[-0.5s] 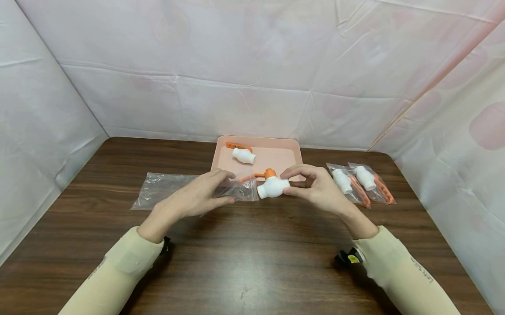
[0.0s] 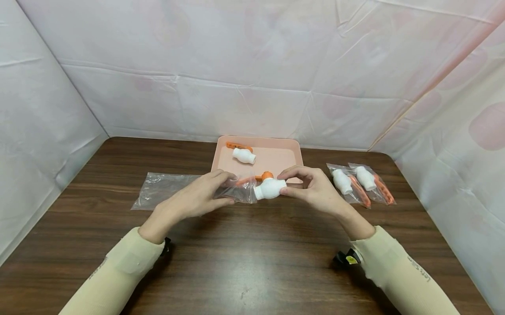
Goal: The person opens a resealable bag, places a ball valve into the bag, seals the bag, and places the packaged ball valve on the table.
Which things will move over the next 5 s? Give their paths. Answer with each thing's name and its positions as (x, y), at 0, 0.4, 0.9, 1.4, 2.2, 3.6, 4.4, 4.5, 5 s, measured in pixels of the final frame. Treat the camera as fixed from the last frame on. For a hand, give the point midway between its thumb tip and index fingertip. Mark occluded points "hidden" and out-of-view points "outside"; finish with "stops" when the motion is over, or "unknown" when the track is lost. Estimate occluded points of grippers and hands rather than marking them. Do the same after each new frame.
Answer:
white ball valve with orange handle: (269, 187) (268, 189) (266, 190) (265, 189) (259, 192) (252, 196) (253, 196) (253, 196) (249, 198)
left hand: (233, 193) (234, 195) (235, 197) (237, 196) (239, 195) (246, 197) (243, 196) (243, 197) (246, 200)
right hand: (280, 188) (279, 188) (277, 187) (276, 187) (271, 192) (264, 198) (266, 197) (265, 198) (262, 200)

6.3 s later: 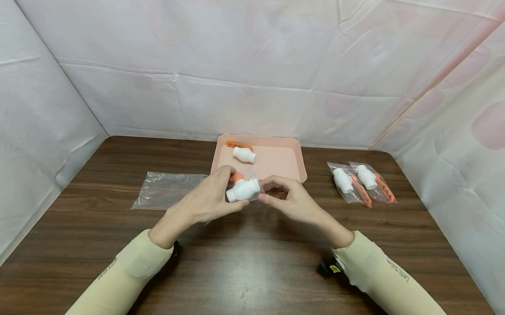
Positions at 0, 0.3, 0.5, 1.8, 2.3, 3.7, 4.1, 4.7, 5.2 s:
white ball valve with orange handle: (243, 189) (245, 191) (245, 192) (253, 195) (254, 194) (258, 204) (257, 204) (256, 198) (257, 196)
clear resealable plastic bag: (235, 195) (236, 197) (237, 198) (242, 204) (244, 203) (249, 204) (249, 203) (248, 199) (249, 199)
left hand: (240, 192) (242, 194) (244, 196) (238, 186) (241, 187) (249, 179) (247, 180) (242, 177) (239, 173)
right hand: (257, 194) (258, 195) (259, 195) (268, 189) (268, 186) (269, 188) (268, 189) (268, 181) (271, 182)

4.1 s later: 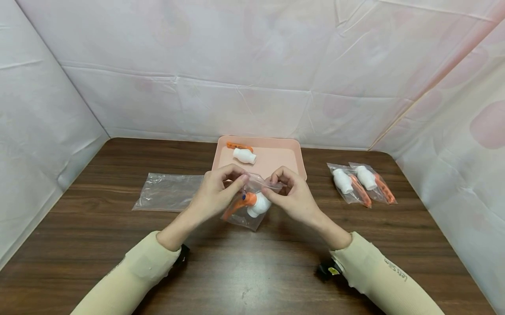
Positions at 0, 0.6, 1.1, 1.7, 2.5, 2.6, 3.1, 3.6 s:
white ball valve with orange handle: (257, 204) (256, 198) (257, 196) (259, 196) (260, 194) (261, 194) (261, 198) (263, 199)
left hand: (247, 180) (242, 177) (239, 174) (243, 174) (245, 180) (246, 181) (248, 185) (251, 185)
right hand: (267, 189) (268, 182) (271, 182) (274, 181) (273, 182) (273, 181) (267, 186) (268, 187)

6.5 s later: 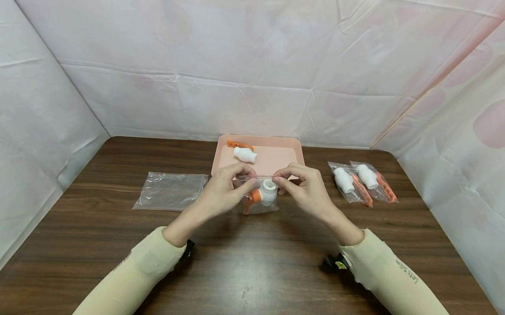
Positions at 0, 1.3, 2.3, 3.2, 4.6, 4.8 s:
white ball valve with orange handle: (265, 193) (263, 190) (264, 182) (274, 185) (321, 208) (327, 209)
clear resealable plastic bag: (260, 195) (261, 193) (262, 188) (271, 191) (319, 217) (326, 218)
left hand: (256, 183) (253, 176) (253, 171) (253, 173) (245, 203) (243, 205)
right hand: (273, 182) (274, 175) (259, 187) (272, 188) (323, 210) (329, 213)

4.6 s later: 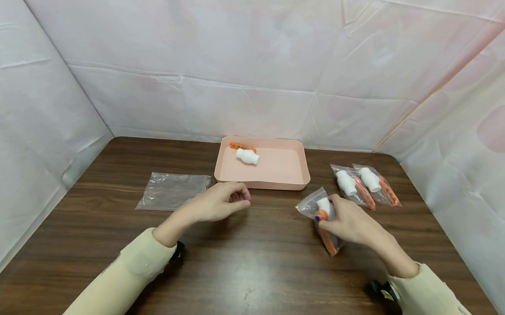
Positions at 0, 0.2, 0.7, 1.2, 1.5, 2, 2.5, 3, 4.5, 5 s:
white ball valve with orange handle: (324, 210) (330, 211) (340, 213) (348, 214) (353, 213) (357, 210) (355, 210) hidden (363, 209) (363, 209)
clear resealable plastic bag: (322, 219) (329, 220) (340, 220) (348, 221) (352, 218) (355, 215) (353, 215) (368, 215) stops
left hand: (248, 204) (246, 207) (243, 209) (242, 210) (241, 209) (240, 210) (240, 211) (238, 209) (220, 201) (205, 201)
right hand: (326, 212) (331, 216) (341, 218) (348, 217) (352, 215) (356, 211) (357, 211) (333, 203) (301, 207) (301, 209)

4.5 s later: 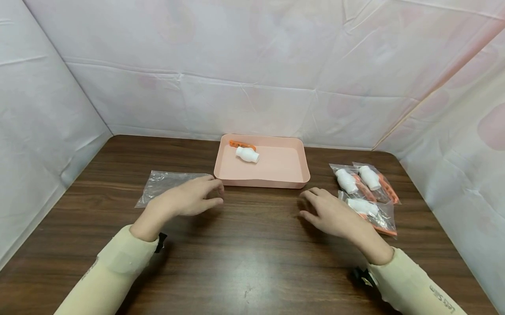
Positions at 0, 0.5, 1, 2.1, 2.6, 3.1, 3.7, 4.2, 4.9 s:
clear resealable plastic bag: (173, 188) (173, 188) (175, 190) (176, 190) (178, 190) (183, 195) (195, 204) (212, 205) (228, 205)
left hand: (220, 200) (204, 199) (196, 193) (191, 191) (193, 191) (197, 195) (211, 204) (231, 204) (243, 208)
right hand: (300, 206) (301, 207) (302, 208) (303, 208) (303, 209) (303, 208) (298, 208) (288, 209) (267, 216)

